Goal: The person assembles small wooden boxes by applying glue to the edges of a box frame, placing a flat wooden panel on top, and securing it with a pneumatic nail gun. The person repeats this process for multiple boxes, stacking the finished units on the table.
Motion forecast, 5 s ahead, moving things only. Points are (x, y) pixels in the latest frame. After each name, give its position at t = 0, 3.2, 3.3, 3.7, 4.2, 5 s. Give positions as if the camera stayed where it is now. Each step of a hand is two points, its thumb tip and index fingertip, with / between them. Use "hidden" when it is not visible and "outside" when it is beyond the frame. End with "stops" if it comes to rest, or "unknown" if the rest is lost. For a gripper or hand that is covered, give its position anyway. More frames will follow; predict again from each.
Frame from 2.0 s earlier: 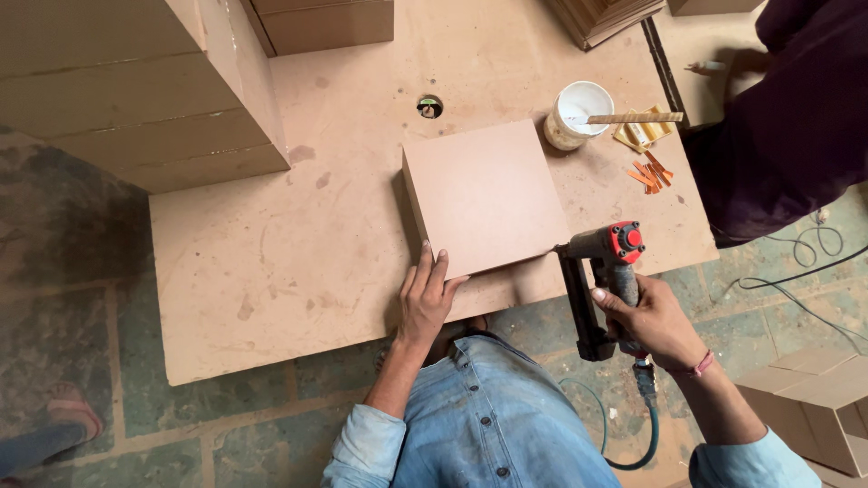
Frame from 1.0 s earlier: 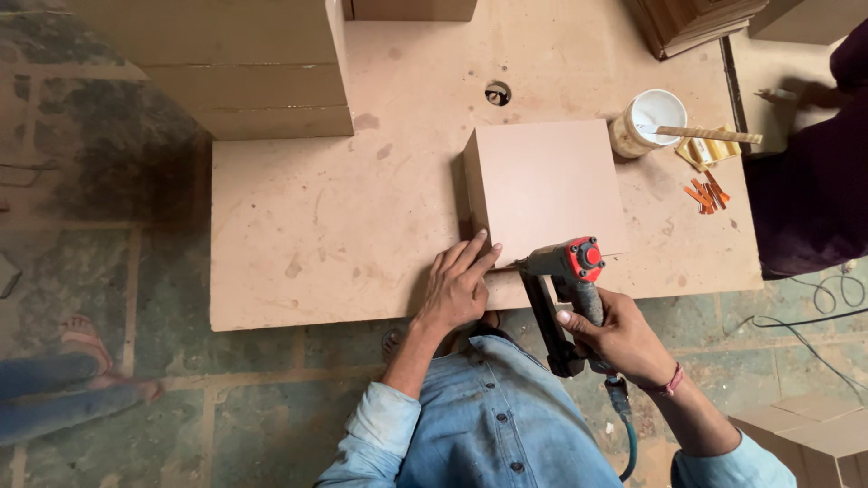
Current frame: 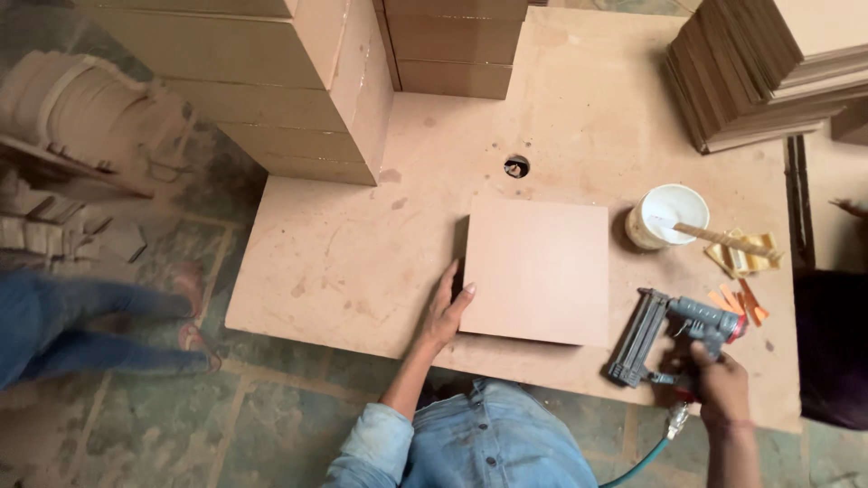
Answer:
red and grey pneumatic nail gun: (678, 339) (660, 312) stops
square wooden box frame: hidden outside outside (517, 252) (461, 252) (451, 256)
flat wooden glue stick: (719, 239) (719, 239) (719, 239) (719, 239) (698, 205) (679, 219)
right hand: (692, 345)/(689, 347) outside outside (585, 332)/(582, 319) (667, 214)/(671, 190) (682, 236)/(675, 233)

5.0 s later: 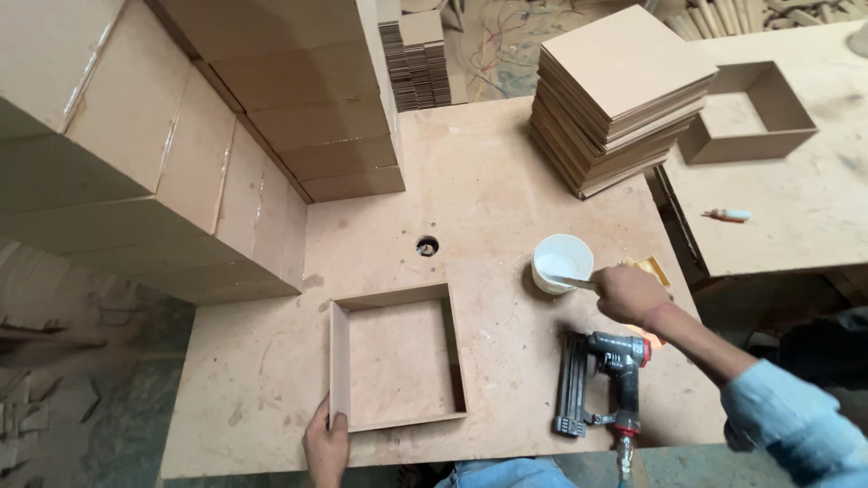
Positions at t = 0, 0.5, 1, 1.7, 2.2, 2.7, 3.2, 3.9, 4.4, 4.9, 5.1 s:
square wooden box frame: (397, 358) (369, 383) (379, 357) (400, 349) (402, 352) (415, 352) (418, 352) (427, 342) (422, 348) (416, 350) (416, 357)
flat wooden glue stick: (586, 285) (600, 324) (462, 374) (452, 414) (456, 424) (419, 458) (433, 457) (410, 462) (412, 460) (564, 417) (590, 338)
left hand: (338, 412)/(332, 389) (292, 399)/(290, 381) (300, 366)/(300, 351) (351, 405)/(334, 388) (310, 403)/(304, 377) (378, 415)/(365, 355) (361, 406)/(355, 383) (390, 409)/(382, 346) (370, 406)/(360, 383) (357, 407)/(339, 384) (373, 400)/(358, 374)
right hand: (604, 294)/(599, 292) (622, 343)/(612, 340) (512, 390)/(484, 367) (507, 433)/(485, 402) (503, 456)/(489, 419) (471, 462)/(470, 435) (486, 487)/(471, 446) (455, 466)/(455, 438) outside/(449, 445) (598, 438)/(597, 410) (622, 363)/(623, 344)

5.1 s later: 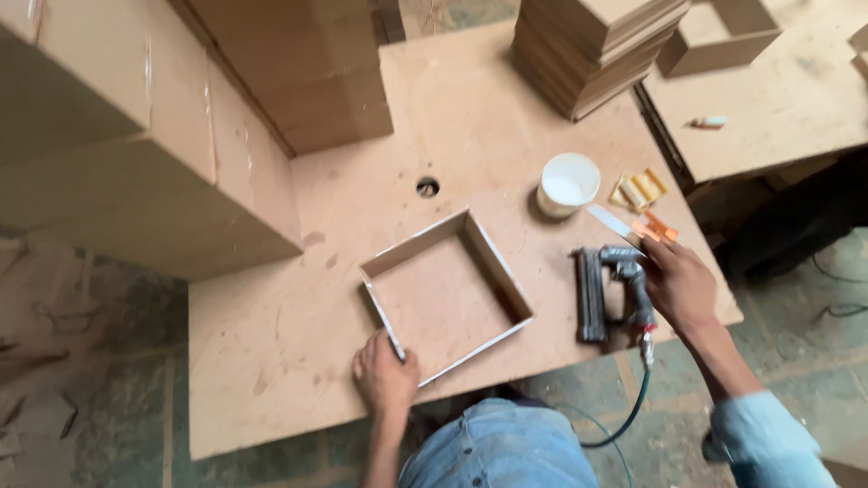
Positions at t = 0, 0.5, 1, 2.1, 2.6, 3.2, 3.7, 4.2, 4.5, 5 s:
red and grey pneumatic nail gun: (613, 289) (613, 289) (613, 289) (613, 289) (613, 289) (613, 289) (613, 289) (635, 281) (612, 317) (553, 353)
square wooden box frame: (446, 297) (426, 290) (425, 278) (445, 319) (446, 281) (449, 277) (452, 273) (456, 277) (447, 276) (441, 278)
flat wooden glue stick: (629, 235) (614, 170) stops
flat square wooden panel: hidden outside outside (448, 251) (442, 275) (447, 270) (453, 264) (453, 270) (443, 270) (433, 272)
left hand: (408, 349)/(388, 327) (403, 329)/(380, 304) (447, 311)/(445, 293) (441, 356)/(374, 303) (421, 346)/(384, 312) (422, 342)/(395, 315) (424, 342)/(400, 319) stops
right hand: (644, 263)/(642, 246) (562, 87)/(572, 60) (575, 57)/(584, 34) (532, 262)/(526, 251) (515, 297)/(519, 272) (521, 313)/(527, 284) (541, 323)/(539, 294) (637, 294)/(650, 291) (614, 325)/(617, 330) (562, 374)/(568, 368)

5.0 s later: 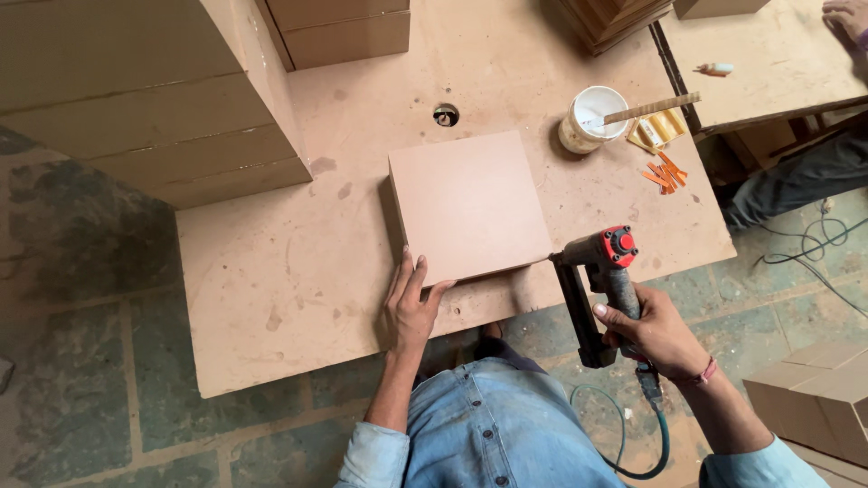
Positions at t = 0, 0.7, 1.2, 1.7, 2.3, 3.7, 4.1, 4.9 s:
red and grey pneumatic nail gun: (599, 286) (562, 294) (532, 305) (498, 310) (570, 273) (558, 317) (551, 324) (495, 318)
square wooden box frame: (467, 216) (473, 213) (480, 210) (485, 210) (471, 201) (495, 223) stops
flat square wooden panel: (469, 207) (477, 206) (485, 203) (490, 203) (475, 193) (499, 218) stops
left hand: (451, 281)/(423, 258) (444, 281)/(429, 258) (432, 284)/(438, 256) (438, 282)/(444, 256) (415, 193)/(403, 155) (443, 289)/(440, 261) (442, 288)/(442, 260) (441, 285)/(449, 259)
right hand: (596, 307)/(597, 302) (561, 321)/(556, 297) (536, 331)/(533, 309) (505, 337)/(510, 325) (559, 283)/(568, 287) (556, 348)/(554, 323) (551, 352)/(557, 340) (498, 345)/(502, 327)

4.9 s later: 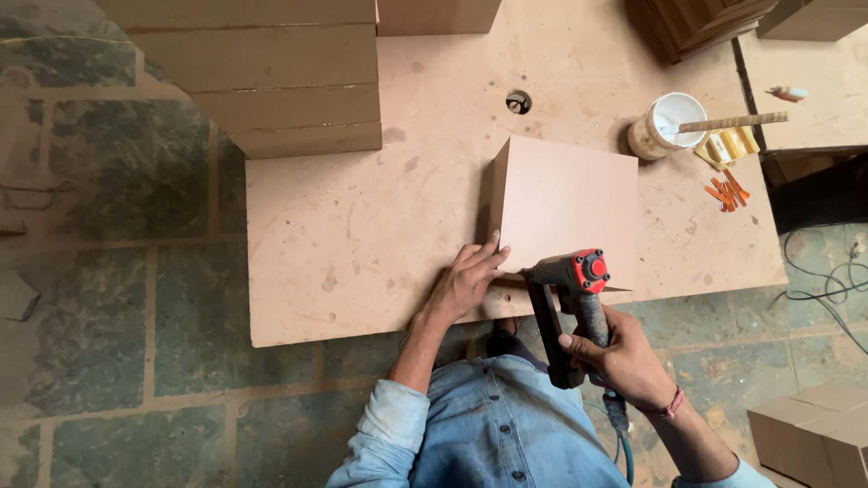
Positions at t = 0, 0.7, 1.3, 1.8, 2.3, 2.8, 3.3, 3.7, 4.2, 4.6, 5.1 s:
red and grey pneumatic nail gun: (570, 309) (632, 319) (686, 319) (671, 330) (628, 321) (624, 322) (568, 311) (596, 323) (663, 272) (686, 312) (673, 331)
square wooden box frame: (564, 216) (551, 215) (551, 220) (553, 220) (557, 220) (557, 217) (560, 214) (564, 211) (562, 196) (556, 221) (557, 221)
flat square wooden panel: (570, 211) (554, 209) (553, 214) (556, 215) (560, 215) (562, 212) (564, 210) (569, 207) (566, 190) (558, 216) (560, 216)
left hand: (493, 273)/(507, 247) (514, 172)/(516, 133) (507, 281)/(487, 251) (505, 281)/(489, 251) (501, 278)/(493, 252) (487, 275)/(496, 251) (484, 273)/(500, 248) (500, 267)/(503, 245) (501, 210)/(498, 158) (525, 285)/(502, 241) (524, 284)/(501, 244)
right hand: (562, 337)/(563, 320) (623, 334)/(626, 334) (679, 343)/(672, 331) (654, 353)/(661, 354) (618, 350)/(616, 332) (612, 352)/(622, 353) (561, 342)/(564, 328) (591, 353)/(588, 332) (646, 292)/(650, 296) (678, 335)/(672, 319) (657, 353)/(655, 339)

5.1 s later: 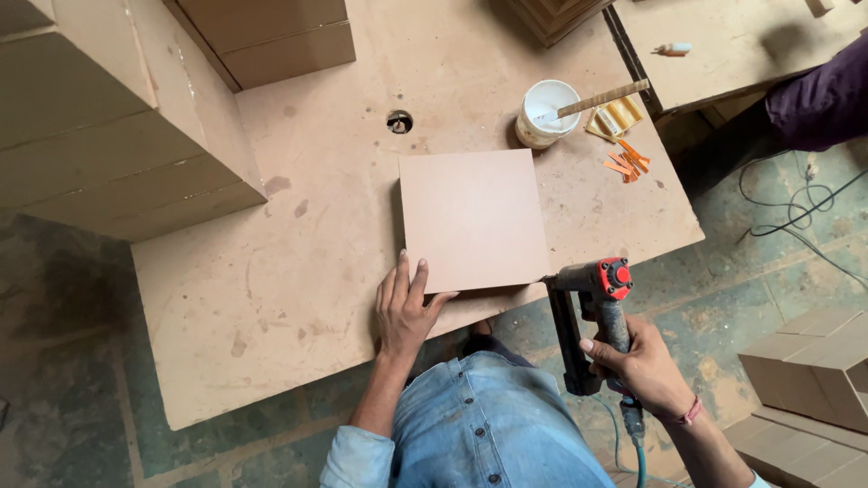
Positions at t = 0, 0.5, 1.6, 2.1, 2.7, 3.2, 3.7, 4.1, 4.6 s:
red and grey pneumatic nail gun: (593, 316) (551, 313) (502, 317) (583, 280) (585, 202) (598, 205) stops
square wooden box frame: (472, 226) (478, 224) (488, 217) (480, 219) (478, 225) (460, 191) (423, 230) (424, 224) (409, 229)
flat wooden glue stick: (597, 102) (597, 102) (597, 102) (597, 102) (597, 102) (597, 102) (613, 106) (588, 122) (593, 147)
flat square wooden panel: (473, 221) (481, 218) (491, 213) (482, 213) (478, 221) (471, 229) (419, 235) (417, 232) (407, 235)
left hand: (453, 295)/(422, 262) (441, 291)/(426, 264) (426, 284)/(437, 263) (450, 285)/(428, 266) (428, 257)/(398, 232) (363, 271)/(349, 228) (385, 295)/(366, 283) (376, 291)/(364, 274) (336, 271)/(327, 246)
right hand: (583, 341)/(583, 325) (547, 347)/(546, 320) (494, 351)/(508, 346) (578, 308)/(588, 309) (603, 199)/(611, 189) (554, 232)/(549, 179) (595, 139)/(585, 98) (598, 124)/(591, 114) (598, 161)/(593, 167)

